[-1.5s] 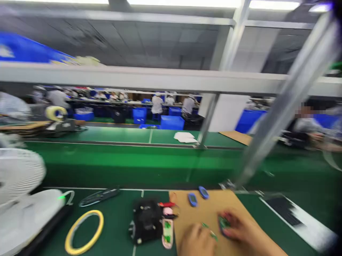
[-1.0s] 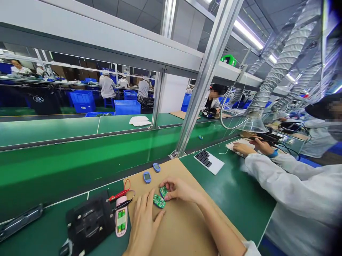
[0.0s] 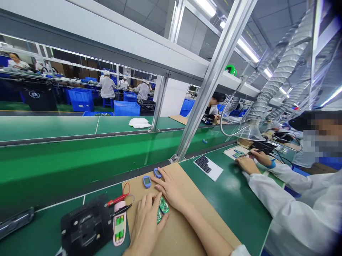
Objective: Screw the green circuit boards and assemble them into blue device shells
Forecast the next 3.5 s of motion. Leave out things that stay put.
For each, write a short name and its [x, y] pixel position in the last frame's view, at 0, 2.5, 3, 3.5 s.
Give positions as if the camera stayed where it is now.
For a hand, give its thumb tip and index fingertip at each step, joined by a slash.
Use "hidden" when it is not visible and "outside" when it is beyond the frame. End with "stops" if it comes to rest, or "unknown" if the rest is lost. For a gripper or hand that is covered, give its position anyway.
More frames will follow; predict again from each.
green circuit board in blue shell: [158, 172] [152, 178] [172, 179] [172, 188]
right hand: [157, 185]/[152, 177] [154, 188]/[151, 182] [171, 179]/[172, 175] [170, 182]/[172, 186]

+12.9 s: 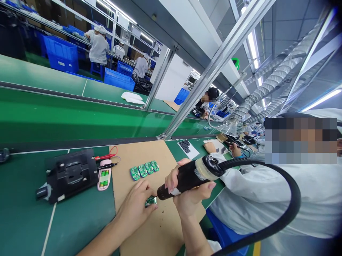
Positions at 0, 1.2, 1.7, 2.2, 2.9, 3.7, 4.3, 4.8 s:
black electric screwdriver: [188, 176] [186, 178] [185, 176] [200, 183] [190, 188] [213, 184] [189, 192] [188, 204]
green circuit board: [135, 174] [135, 174] [135, 174] [135, 174] [135, 174] [135, 174] [134, 172] [130, 168]
left hand: [155, 204]/[158, 200] [154, 207]/[159, 202] [155, 208]/[158, 202] [157, 197]/[158, 202] [156, 195]/[156, 203] [154, 178]/[155, 184] [140, 173]/[136, 169] [130, 173]/[125, 174]
right hand: [217, 182]/[181, 166] [210, 180]/[174, 168] [212, 181]/[175, 174] [232, 190]/[188, 171] [222, 197]/[178, 181] [264, 202]/[206, 170] [227, 207]/[188, 178] [226, 224]/[184, 186]

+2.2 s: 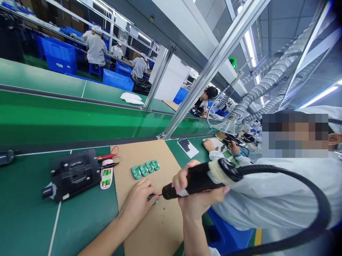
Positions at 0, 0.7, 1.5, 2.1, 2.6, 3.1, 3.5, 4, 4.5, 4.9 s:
black electric screwdriver: [199, 179] [189, 183] [211, 180] [188, 188] [187, 199] [202, 176] [186, 168] [183, 166] [183, 162] [194, 167]
green circuit board: [136, 172] [136, 172] [136, 172] [135, 171] [131, 167] [151, 187] stops
left hand: [158, 194]/[159, 199] [157, 193]/[157, 200] [155, 176]/[156, 182] [142, 172]/[137, 168] [131, 172]/[126, 173] [150, 188]/[149, 179] [151, 189]/[154, 184] [151, 189]/[153, 184] [151, 189]/[153, 184] [154, 182]/[157, 188]
right hand: [229, 185]/[187, 168] [219, 191]/[178, 177] [258, 195]/[204, 167] [224, 201]/[187, 174] [223, 216]/[184, 183] [234, 187]/[198, 163] [211, 173]/[183, 158] [202, 168]/[173, 157] [207, 163]/[177, 155] [225, 173]/[187, 157]

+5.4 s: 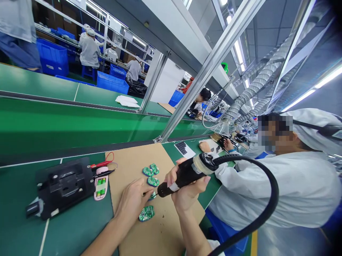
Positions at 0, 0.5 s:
right hand: [211, 175]/[179, 165] [200, 174]/[171, 166]

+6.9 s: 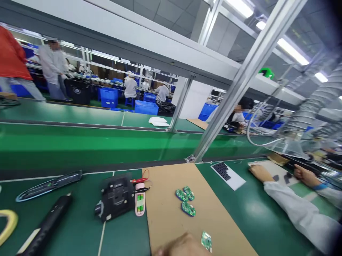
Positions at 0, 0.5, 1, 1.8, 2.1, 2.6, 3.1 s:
green circuit board: hidden [192, 227] [195, 247] [186, 245] [159, 251] stops
blue shell with white insert: hidden hidden [140, 250] [153, 246] [154, 243] [157, 250] [156, 254]
right hand: outside [198, 218]/[204, 239] [203, 242]/outside [197, 242]/outside [170, 245]/outside [168, 246]/outside outside/[161, 252]

